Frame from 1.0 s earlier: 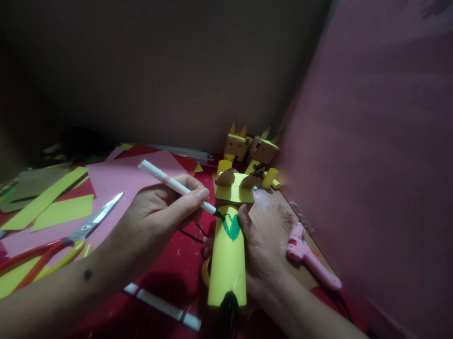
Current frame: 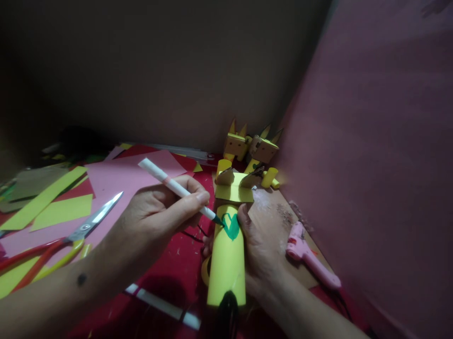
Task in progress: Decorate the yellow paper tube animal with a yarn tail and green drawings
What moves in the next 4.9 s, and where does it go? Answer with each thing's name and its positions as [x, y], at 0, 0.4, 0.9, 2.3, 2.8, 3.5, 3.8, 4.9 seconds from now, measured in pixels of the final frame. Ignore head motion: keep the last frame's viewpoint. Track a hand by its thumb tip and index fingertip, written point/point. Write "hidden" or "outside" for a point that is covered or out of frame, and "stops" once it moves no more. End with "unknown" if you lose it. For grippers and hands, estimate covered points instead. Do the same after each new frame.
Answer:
left hand: [210, 193]/[202, 217] [207, 190]/[198, 212] [207, 189]/[200, 210] stops

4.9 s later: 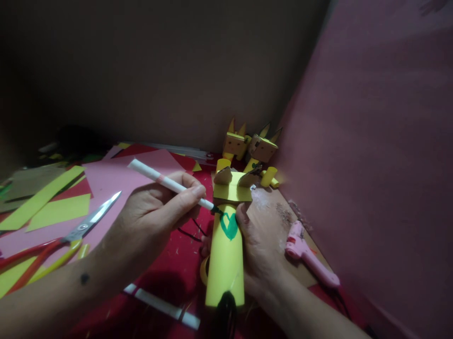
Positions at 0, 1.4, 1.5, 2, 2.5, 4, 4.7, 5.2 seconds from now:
white marker with green tip: [176, 187] [177, 192] [176, 188] [176, 192] [180, 196] [178, 191] [178, 191] [180, 195]
left hand: [208, 187]/[200, 207] [210, 189]/[204, 213] [205, 188]/[199, 211] [209, 189]/[201, 215] [213, 193]/[206, 217] [208, 188]/[203, 211] [207, 186]/[203, 209] [212, 194]/[204, 216]

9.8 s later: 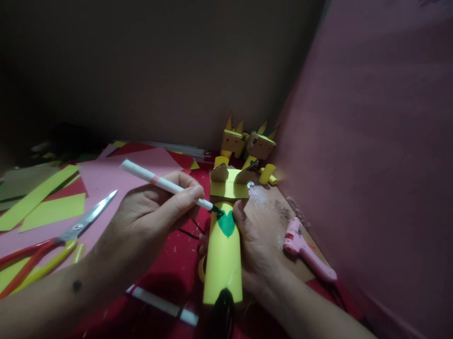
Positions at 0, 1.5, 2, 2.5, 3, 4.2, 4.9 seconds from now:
white marker with green tip: [171, 187] [174, 193] [170, 188] [155, 180] [161, 183] hidden [184, 303]
left hand: [204, 185]/[198, 206] [207, 190]/[202, 216] [203, 187]/[199, 217] [196, 180]/[190, 201] [199, 179]/[190, 207] [182, 258]/[215, 256] [194, 291]/[218, 269]
right hand: [239, 199]/[212, 214] [238, 199]/[213, 216] [238, 199]/[213, 214] [234, 198]/[215, 217] [237, 201]/[214, 217] [254, 262]/[254, 269] [246, 273]/[237, 282]

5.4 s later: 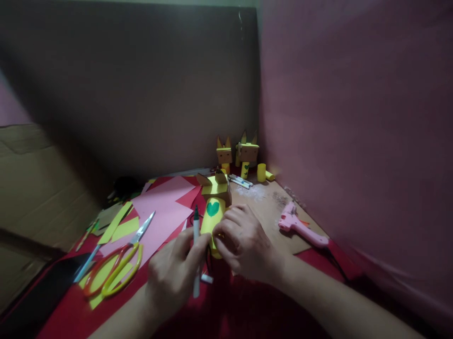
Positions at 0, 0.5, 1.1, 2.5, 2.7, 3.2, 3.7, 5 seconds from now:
white marker with green tip: [196, 250] [197, 250] [197, 253] [199, 256] [199, 258] [198, 258] [194, 258] [187, 256]
left hand: [197, 247]/[209, 235] [196, 247]/[209, 235] [198, 249]/[211, 238] [200, 254]/[214, 239] [200, 257]/[214, 240] [200, 257]/[213, 241] [196, 258]/[209, 242] [196, 250]/[203, 240]
right hand: [216, 233]/[215, 241] [215, 233]/[217, 236] [226, 235]/[219, 244] [226, 242]/[225, 244] [228, 246]/[228, 244] [226, 237]/[227, 246] [227, 237]/[229, 252] [224, 272]/[235, 286]

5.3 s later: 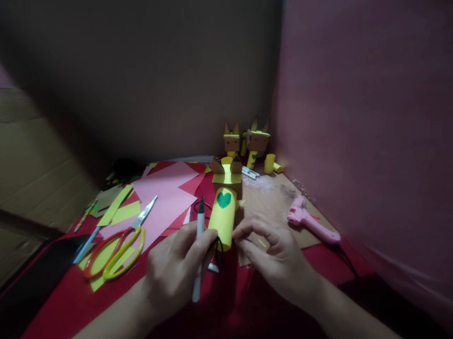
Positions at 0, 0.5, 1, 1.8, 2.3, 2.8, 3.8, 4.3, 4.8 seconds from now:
white marker with green tip: [199, 249] [201, 248] [200, 250] [201, 251] hidden hidden [183, 264] [159, 261] [265, 262]
right hand: [240, 238]/[234, 243] [225, 226]/[224, 237] [228, 230]/[228, 242] [226, 233]/[225, 243] [236, 222]/[232, 232] [248, 238]/[252, 258] [225, 250]/[231, 203] [243, 246]/[236, 208] [242, 246]/[232, 243]

